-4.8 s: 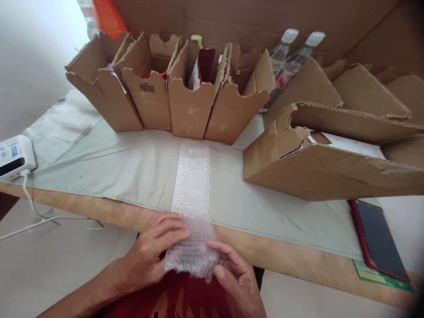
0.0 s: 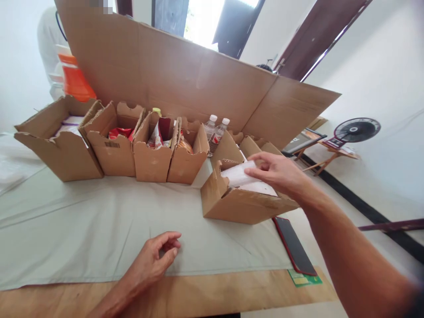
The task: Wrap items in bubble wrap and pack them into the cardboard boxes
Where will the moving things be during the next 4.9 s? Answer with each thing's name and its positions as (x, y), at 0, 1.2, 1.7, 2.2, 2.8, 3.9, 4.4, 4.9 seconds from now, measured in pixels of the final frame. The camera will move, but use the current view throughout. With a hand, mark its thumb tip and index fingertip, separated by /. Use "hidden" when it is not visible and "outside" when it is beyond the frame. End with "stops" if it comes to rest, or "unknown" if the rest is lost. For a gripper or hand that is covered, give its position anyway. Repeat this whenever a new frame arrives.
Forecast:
bubble wrap strip: hidden (227, 180) (189, 219) (199, 217) (192, 211) hidden hidden hidden
cardboard box with white carton: (245, 196) (245, 196) (220, 239) (237, 222) (204, 194) (218, 155) stops
cardboard box with cracker bag: (188, 155) (188, 155) (188, 155) (188, 155) (188, 155) (188, 155) (188, 155) (185, 166)
left hand: (177, 249)/(181, 238) (210, 221)/(201, 193) (201, 256)/(193, 217) (205, 261)/(194, 215) (209, 271)/(188, 224) (223, 216)/(221, 194) unknown

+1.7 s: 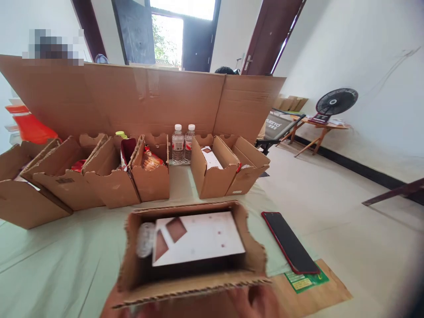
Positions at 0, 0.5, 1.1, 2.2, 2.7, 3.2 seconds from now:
bubble wrap strip: (146, 239) (154, 235) (155, 228) hidden hidden hidden
cardboard box with white carton: (193, 252) (206, 229) (171, 205) (185, 162) stops
cardboard box with cracker bag: (152, 170) (152, 170) (152, 170) (152, 170) (152, 170) (142, 182)
left hand: (162, 279)/(156, 234) (170, 284)/(155, 232) (184, 293)/(156, 243) (201, 224)/(198, 200) unknown
right hand: (229, 263)/(235, 236) (240, 235)/(241, 214) (198, 203)/(201, 184) (218, 194)/(206, 195) (168, 187)/(170, 173) (153, 193)/(152, 194)

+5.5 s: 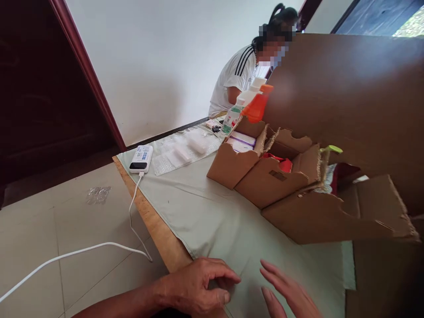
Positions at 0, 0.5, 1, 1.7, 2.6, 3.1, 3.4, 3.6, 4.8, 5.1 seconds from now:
bubble wrap strip: (199, 141) (193, 139) (191, 138) outside outside outside outside outside outside outside

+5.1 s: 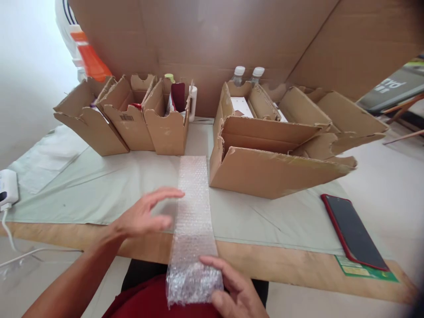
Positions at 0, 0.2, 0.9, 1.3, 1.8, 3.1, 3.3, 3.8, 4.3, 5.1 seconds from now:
bubble wrap strip: (193, 230) (194, 208) (191, 197) (187, 201) (186, 205) (178, 208) (182, 214) (249, 227) (415, 155) (237, 138)
left hand: (176, 216)/(186, 198) (178, 240)/(185, 210) (179, 210)/(181, 189) (173, 218)/(179, 206) (172, 223)/(181, 213) (177, 218)/(167, 189) (182, 219)/(173, 190) (205, 198)/(208, 168) (230, 178)/(248, 172) (233, 169)/(243, 149)
right hand: (216, 290)/(203, 257) (221, 230)/(203, 216) (205, 228)/(193, 222) (205, 224)/(200, 213) (202, 230)/(195, 219) (197, 221)/(190, 211) (200, 226)/(194, 213) (268, 234)/(253, 223) (400, 166)/(401, 150) (268, 139)/(257, 134)

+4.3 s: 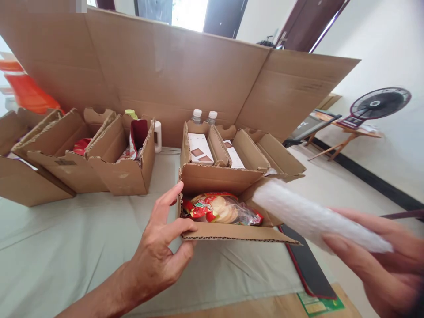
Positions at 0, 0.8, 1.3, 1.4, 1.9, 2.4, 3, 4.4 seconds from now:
bubble wrap strip: (315, 219) (186, 191) (189, 190) (186, 199) (165, 194) (143, 177) (108, 257) hidden
cardboard box with cracker bag: (229, 210) (219, 207) (225, 205) (226, 212) (224, 206) (225, 189) (143, 230) (168, 158)
left hand: (182, 235)/(198, 230) (184, 227)/(191, 207) (193, 228)/(175, 186) (188, 244)/(170, 196) (162, 261)/(137, 197) (137, 261)/(112, 174) outside/(97, 299) (122, 299)/(137, 275)
right hand: (309, 224)/(307, 204) (214, 192)/(206, 183) (254, 220)/(255, 205) (254, 236)/(256, 218) (250, 249)/(255, 215) (256, 225)/(256, 191) (187, 203)/(196, 177) (151, 197)/(151, 180)

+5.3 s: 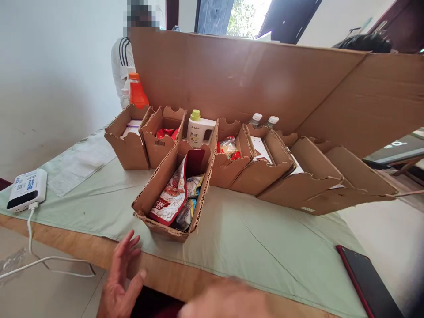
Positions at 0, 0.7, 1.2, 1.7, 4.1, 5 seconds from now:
bubble wrap strip: hidden hidden hidden hidden (127, 184) (218, 253)
cardboard box with red and white pouches: (176, 193) (176, 191) (169, 189) (161, 190) (260, 198) (260, 198)
left hand: (139, 260)/(130, 235) (142, 217)/(144, 204) (130, 216)/(133, 206) (132, 237)/(124, 220) (114, 181)/(124, 185) (184, 231)/(179, 213)
right hand: (197, 292)/(183, 284) (207, 185)/(201, 182) (187, 194)/(183, 191) (193, 156)/(183, 156) (196, 231)/(204, 212) (247, 262)/(243, 253)

